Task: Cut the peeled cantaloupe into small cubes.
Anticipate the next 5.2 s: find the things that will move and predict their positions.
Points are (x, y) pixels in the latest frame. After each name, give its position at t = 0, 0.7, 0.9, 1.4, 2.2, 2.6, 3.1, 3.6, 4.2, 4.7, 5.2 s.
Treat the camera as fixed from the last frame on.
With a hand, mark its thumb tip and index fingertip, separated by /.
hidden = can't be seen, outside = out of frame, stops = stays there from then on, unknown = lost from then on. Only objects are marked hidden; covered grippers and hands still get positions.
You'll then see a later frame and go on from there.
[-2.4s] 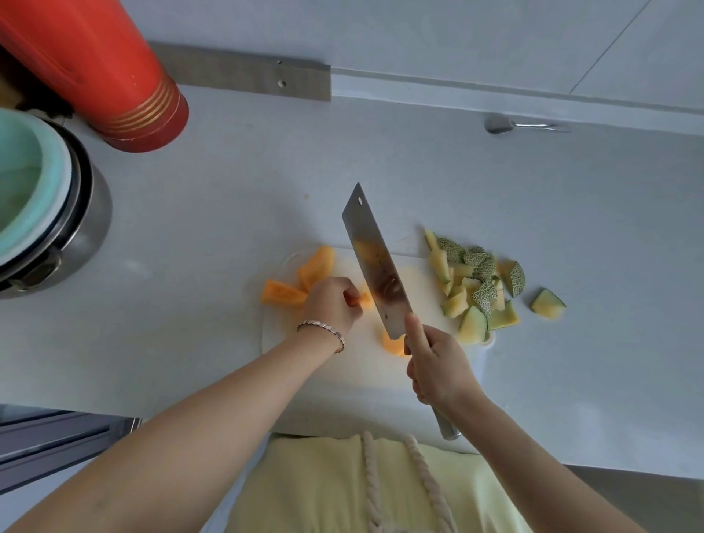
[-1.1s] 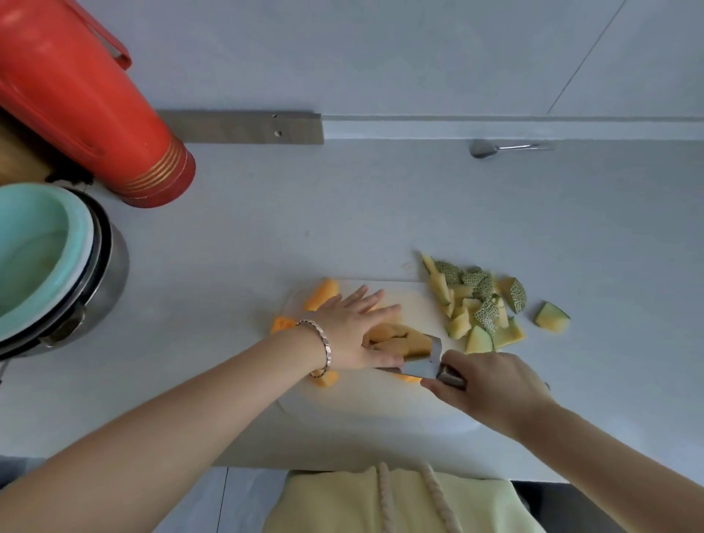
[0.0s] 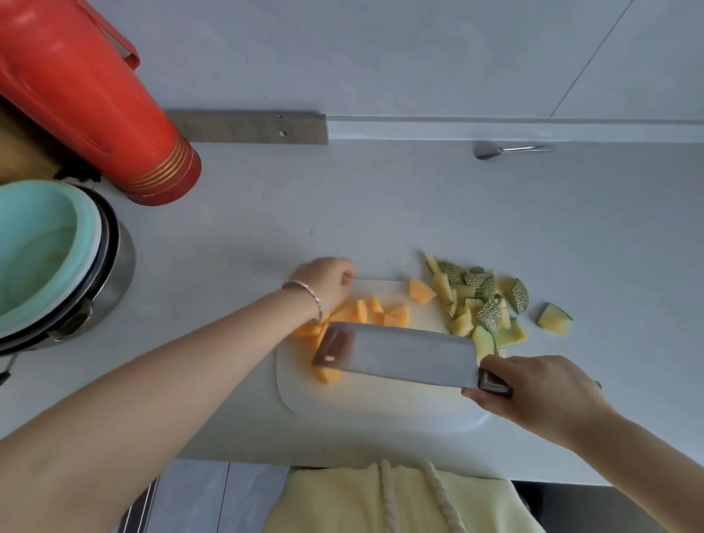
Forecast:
steel cleaver: (409, 356) (431, 342) (415, 364) (406, 317) (420, 343) (402, 351) (404, 333) (386, 328) (394, 339) (404, 331) (384, 333)
peeled cantaloupe wedge: hidden (324, 290) (300, 258) (372, 331) (382, 357) (379, 362) (373, 358) (372, 354) (373, 353) (370, 350) (370, 348)
pile of cantaloupe cubes: (374, 314) (385, 339) stops
left hand: (346, 278)/(351, 273) (333, 306)/(320, 303) (309, 273)/(301, 279) (366, 345)/(357, 319) (375, 363)/(366, 343) (375, 368)/(364, 360) (369, 363)/(356, 344) (373, 357)/(358, 343) (366, 360)/(358, 339) (354, 349)/(352, 335) (360, 350)/(356, 340)
right hand: (460, 373)/(489, 377) (471, 384)/(486, 421) (462, 396)/(483, 431) (446, 333)/(462, 369) (462, 381)/(482, 423) (443, 383)/(469, 418) (446, 369)/(467, 407) (418, 360)/(433, 397) (429, 372)/(451, 408) (443, 366)/(462, 407) (414, 366)/(434, 401)

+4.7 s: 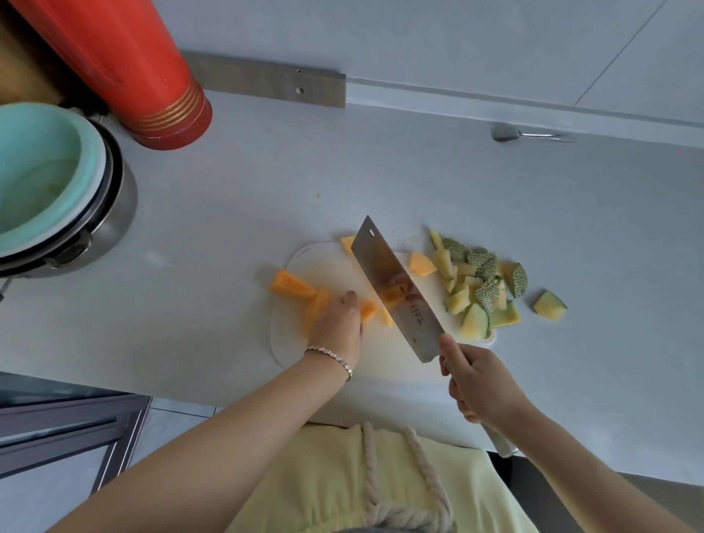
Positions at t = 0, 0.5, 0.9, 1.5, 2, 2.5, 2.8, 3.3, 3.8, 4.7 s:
steel cleaver: (403, 297) (382, 298) (397, 297) (377, 299) (394, 300) (382, 295) (396, 298) (392, 313) (383, 303) (391, 300)
left hand: (351, 312)/(349, 298) (356, 313)/(353, 304) (356, 318)/(350, 302) (353, 318)/(351, 303) (362, 318)/(355, 300) (358, 314)/(354, 302) (363, 320)/(357, 297) (362, 317)/(356, 299) (364, 302)/(358, 299) (369, 302)/(360, 299)
right hand: (437, 334)/(451, 373) (408, 332)/(424, 367) (432, 334)/(447, 376) (404, 334)/(425, 369) (426, 340)/(444, 379) (409, 326)/(420, 365) (429, 337)/(441, 380) (423, 350)/(440, 388) (412, 335)/(425, 371) (423, 335)/(439, 377)

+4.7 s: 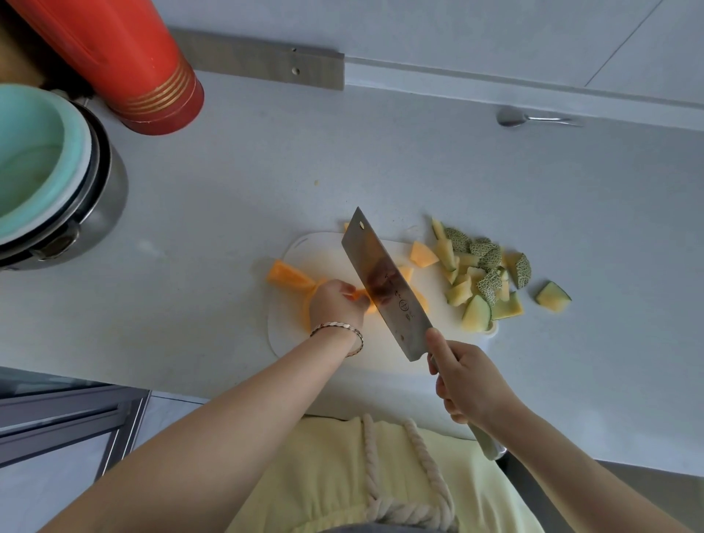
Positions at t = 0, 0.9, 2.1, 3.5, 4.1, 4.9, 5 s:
steel cleaver: (392, 292) (386, 267) (371, 315) (413, 281) (375, 303) (393, 298) (394, 298)
long peeled cantaloupe wedge: (308, 306) hidden hidden (309, 289) (306, 317) (326, 315) (330, 314)
pile of cantaloupe cubes: hidden hidden (408, 260) (367, 273) stops
left hand: (369, 294)/(360, 290) (363, 282)/(360, 284) (406, 272)/(408, 227) (321, 320)/(321, 300) (304, 324)/(303, 305) (327, 327)/(319, 306) (330, 323)/(322, 306)
right hand: (424, 329)/(440, 371) (409, 298)/(416, 339) (425, 337)/(456, 341) (447, 320)/(447, 362) (414, 341)/(430, 381) (428, 331)/(442, 370) (430, 330)/(444, 370)

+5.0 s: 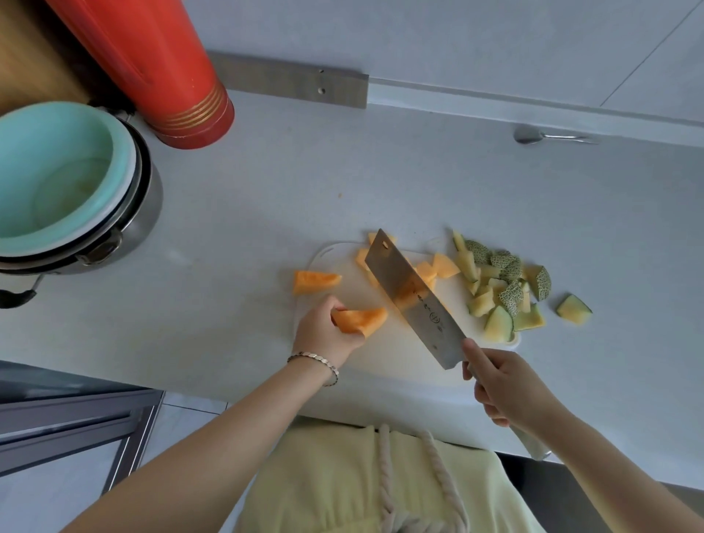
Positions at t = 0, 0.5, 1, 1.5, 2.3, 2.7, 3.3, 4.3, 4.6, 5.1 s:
steel cleaver: (420, 307) (394, 312) (398, 299) (386, 286) (375, 283) (396, 291) (385, 281) (394, 287) (392, 293) (379, 284)
left hand: (357, 331)/(348, 314) (364, 332)/(350, 317) (363, 326)/(350, 317) (367, 328)/(355, 313) (369, 321)/(356, 308) (365, 319)/(358, 306) (364, 322)/(354, 306) (365, 320)/(359, 303) (363, 318)/(359, 299) (362, 323)/(358, 307)
right hand: (457, 339)/(471, 379) (427, 346)/(454, 382) (432, 336)/(449, 375) (413, 319)/(424, 356) (401, 316)/(418, 351) (429, 326)/(445, 366) (408, 309)/(415, 348) (423, 319)/(431, 359) (424, 329)/(441, 367) (404, 318)/(409, 357)

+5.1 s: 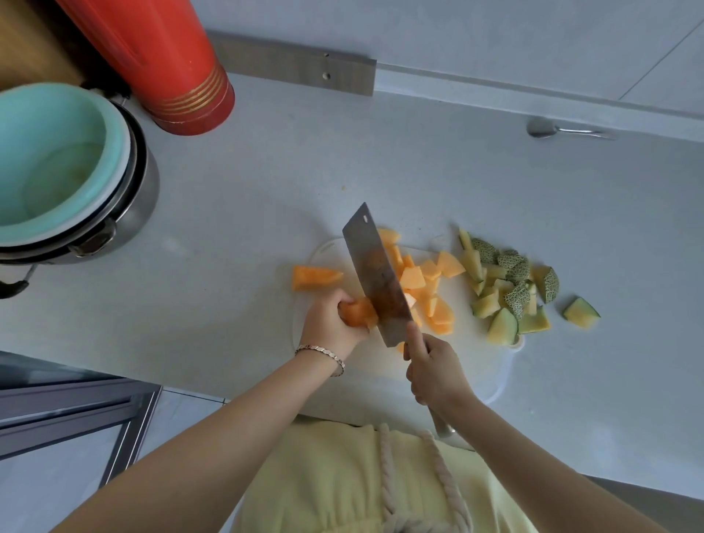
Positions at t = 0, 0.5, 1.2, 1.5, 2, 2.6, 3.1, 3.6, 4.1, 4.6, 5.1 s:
steel cleaver: (382, 284) (382, 291) (369, 284) (395, 275) (387, 296) (395, 279) (389, 299) (391, 281) (386, 285) (383, 298) (379, 295)
left hand: (363, 322)/(359, 306) (360, 318)/(356, 301) (359, 319)/(353, 308) (363, 317)/(359, 302) (365, 318)/(361, 302) (363, 315)/(362, 297) (365, 317)/(362, 299) (366, 313)/(365, 299) (369, 315)/(365, 298) (362, 317)/(361, 301) (373, 306)/(368, 300)
right hand: (406, 320)/(410, 359) (414, 330)/(426, 369) (394, 322)/(409, 360) (421, 312)/(424, 353) (414, 331)/(428, 371) (421, 318)/(425, 360) (417, 336)/(429, 376) (413, 313)/(411, 355) (413, 324)/(422, 364) (409, 336)/(422, 377) (407, 340)/(434, 380)

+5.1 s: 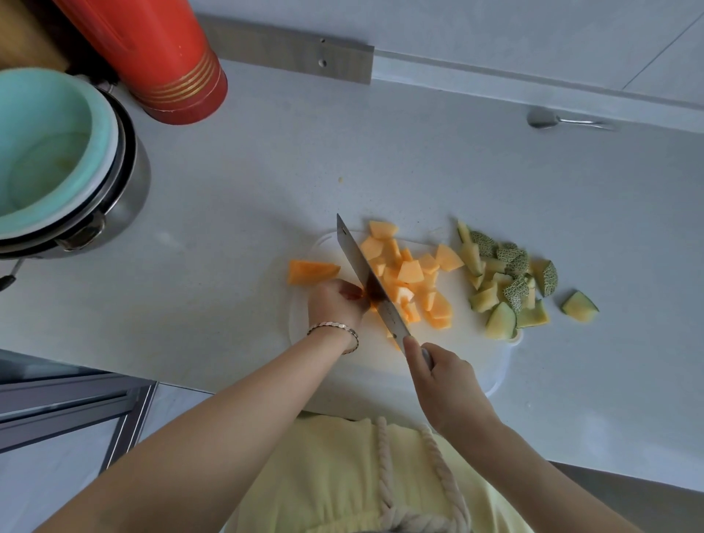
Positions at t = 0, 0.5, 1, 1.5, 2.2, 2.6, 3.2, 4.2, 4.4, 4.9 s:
steel cleaver: (377, 289) (366, 271) (412, 259) (415, 242) (390, 320) (419, 323) (441, 268) (394, 282) (379, 284) (375, 266)
short peeled cantaloupe wedge: (312, 270) (312, 270) (312, 270) (312, 270) (312, 270) (317, 271) (324, 273) (338, 297) stops
pile of cantaloupe cubes: (411, 280) (411, 280) (411, 280) (411, 280) (429, 267) (423, 261) (412, 277) stops
left hand: (371, 300)/(366, 294) (368, 297)/(367, 293) (383, 264)/(386, 255) (364, 244)/(378, 240) (416, 293)/(429, 262) (396, 287)/(409, 241) (314, 283)/(319, 266) (334, 308)/(330, 290) stops
right hand: (405, 335)/(433, 375) (387, 315)/(408, 355) (444, 295)/(454, 337) (448, 279)/(467, 319) (442, 325)/(470, 332) (485, 334)/(504, 338) (475, 320)/(484, 359) (424, 315)/(433, 357) (411, 316)/(423, 358) (398, 302)/(402, 342)

